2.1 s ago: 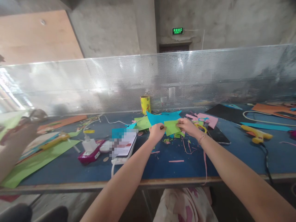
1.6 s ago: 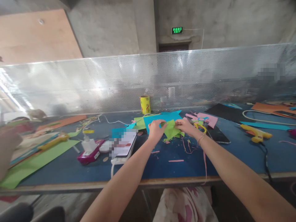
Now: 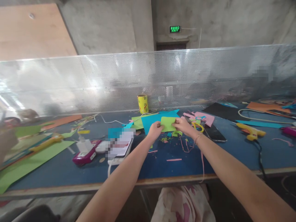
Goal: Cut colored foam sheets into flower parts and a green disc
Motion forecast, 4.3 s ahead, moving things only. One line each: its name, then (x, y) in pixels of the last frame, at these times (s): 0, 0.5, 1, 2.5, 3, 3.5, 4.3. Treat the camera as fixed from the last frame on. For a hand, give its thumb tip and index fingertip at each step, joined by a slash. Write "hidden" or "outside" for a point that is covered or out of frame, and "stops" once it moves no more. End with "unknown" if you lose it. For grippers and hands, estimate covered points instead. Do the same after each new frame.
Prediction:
small green foam piece: (168, 124) (163, 121) (163, 119) (153, 115) (154, 116) (154, 115) (150, 111)
red and yellow scissors: (197, 126) (188, 127) hidden (171, 127) stops
left hand: (165, 126)/(164, 126) (161, 125)/(160, 124) (161, 124)/(159, 124) (161, 118)/(160, 118) (163, 119)/(161, 118) (163, 119)/(160, 119) (155, 115)/(154, 116)
right hand: (171, 125)/(171, 124) (187, 128)/(190, 126) unknown

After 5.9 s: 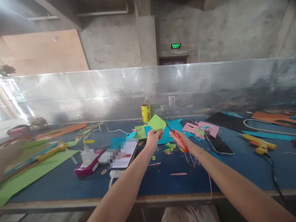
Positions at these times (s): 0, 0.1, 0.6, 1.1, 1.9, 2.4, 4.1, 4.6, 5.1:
small green foam piece: (157, 123) (157, 123) (156, 123) (158, 124) (167, 129) (169, 127) (156, 125) stops
red and yellow scissors: (177, 137) (177, 137) (176, 137) (177, 135) (180, 131) (181, 129) (173, 140) stops
left hand: (164, 129)/(162, 133) (163, 129)/(162, 133) (162, 129)/(161, 132) (165, 131)/(164, 134) (168, 137)/(166, 138) (168, 132)/(166, 132) (164, 127)/(164, 135) stops

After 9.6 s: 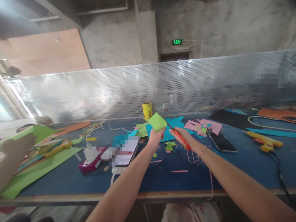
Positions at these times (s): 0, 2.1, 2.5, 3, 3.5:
small green foam piece: (157, 122) (168, 126) (168, 125) (169, 126) (170, 127)
red and yellow scissors: (178, 135) (182, 129) (184, 127) stops
left hand: (166, 128)/(163, 134) (172, 136)/(168, 137) (170, 134)/(167, 135) (169, 135)/(166, 136) (169, 137)/(166, 137)
right hand: (169, 131)/(175, 136) (178, 123)/(179, 130) (177, 126)/(179, 125) stops

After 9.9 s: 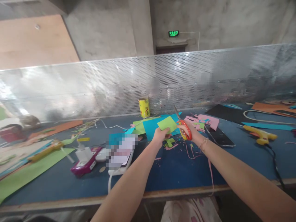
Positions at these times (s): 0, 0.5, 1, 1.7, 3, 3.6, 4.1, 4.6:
small green foam piece: (167, 125) (154, 118) (159, 118) (158, 119) (160, 120) (163, 121) (160, 118) (160, 118)
red and yellow scissors: (182, 126) (179, 128) (176, 131) (175, 132) (175, 132) (177, 131) stops
left hand: (171, 127)/(169, 126) (161, 121)/(160, 121) (163, 120)/(166, 123) (166, 122)/(166, 127) (168, 122)/(168, 131) (171, 123)/(170, 130) (166, 122)/(167, 123) (165, 123)/(167, 129)
right hand: (176, 125)/(176, 124) (171, 127)/(174, 126) (168, 127)/(169, 129) (167, 127)/(170, 131) (168, 126)/(170, 132) (171, 123)/(173, 129) stops

